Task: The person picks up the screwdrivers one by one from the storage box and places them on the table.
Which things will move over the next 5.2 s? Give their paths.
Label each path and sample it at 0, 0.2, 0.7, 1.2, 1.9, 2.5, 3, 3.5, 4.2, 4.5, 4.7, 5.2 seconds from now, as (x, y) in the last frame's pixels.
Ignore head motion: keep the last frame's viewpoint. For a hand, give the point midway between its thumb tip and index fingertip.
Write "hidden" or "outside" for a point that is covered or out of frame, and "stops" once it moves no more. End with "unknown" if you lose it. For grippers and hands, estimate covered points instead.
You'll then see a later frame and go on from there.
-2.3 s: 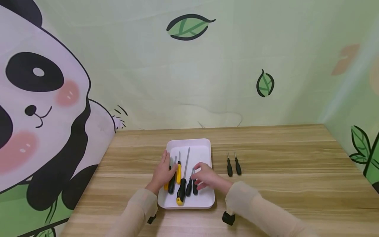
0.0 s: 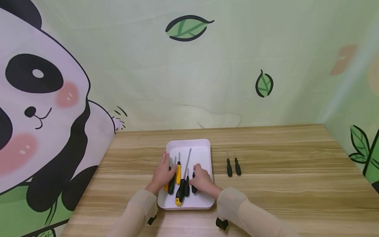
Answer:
small black screwdriver: (194, 183) (194, 181) (194, 178) (197, 174) (203, 169) (211, 163) (219, 159) (227, 158) (236, 159) (239, 158) (240, 160) (243, 163)
right hand: (190, 171) (190, 170) (191, 168) (193, 165) (199, 160) (207, 154) (214, 151) (221, 150) (229, 151) (232, 151) (234, 152) (236, 154)

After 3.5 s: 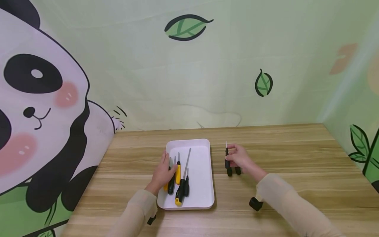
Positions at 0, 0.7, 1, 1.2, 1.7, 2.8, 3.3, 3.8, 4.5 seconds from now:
small black screwdriver: (227, 157) (236, 158) (238, 158) (240, 160) (242, 162) stops
right hand: (221, 150) (229, 151) (232, 151) (233, 152) (236, 154) (236, 156) stops

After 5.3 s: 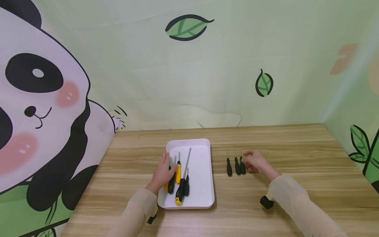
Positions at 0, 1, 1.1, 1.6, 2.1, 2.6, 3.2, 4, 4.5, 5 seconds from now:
right hand: (236, 154) (226, 154) (225, 155) (218, 156) (210, 161) (202, 165) (194, 168) (187, 173) stops

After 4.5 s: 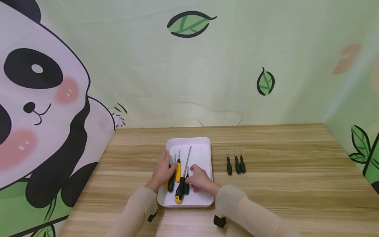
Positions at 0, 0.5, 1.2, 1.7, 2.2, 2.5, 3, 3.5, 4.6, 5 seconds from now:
small black screwdriver: (187, 184) (187, 184) (189, 184) (189, 185) (189, 183) (189, 181) (189, 179) (190, 179) (203, 169) (210, 166)
right hand: (185, 171) (185, 170) (184, 171) (184, 172) (185, 169) (186, 168) (186, 168) (187, 167) (198, 159) (204, 155)

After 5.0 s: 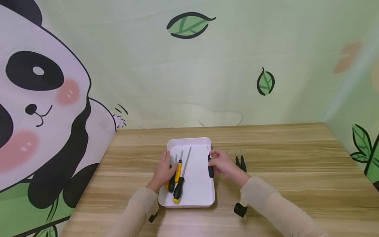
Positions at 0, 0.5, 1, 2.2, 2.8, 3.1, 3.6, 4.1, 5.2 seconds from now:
small black screwdriver: (210, 166) (217, 163) (226, 161) (243, 161) (248, 163) stops
right hand: (205, 156) (212, 153) (220, 152) (235, 151) (240, 153) (241, 154) stops

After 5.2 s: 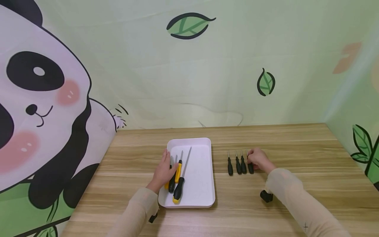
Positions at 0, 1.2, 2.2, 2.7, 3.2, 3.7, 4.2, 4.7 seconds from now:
right hand: (241, 156) (241, 156) (241, 155) (238, 149) (231, 151) (225, 152) (218, 155) (207, 159)

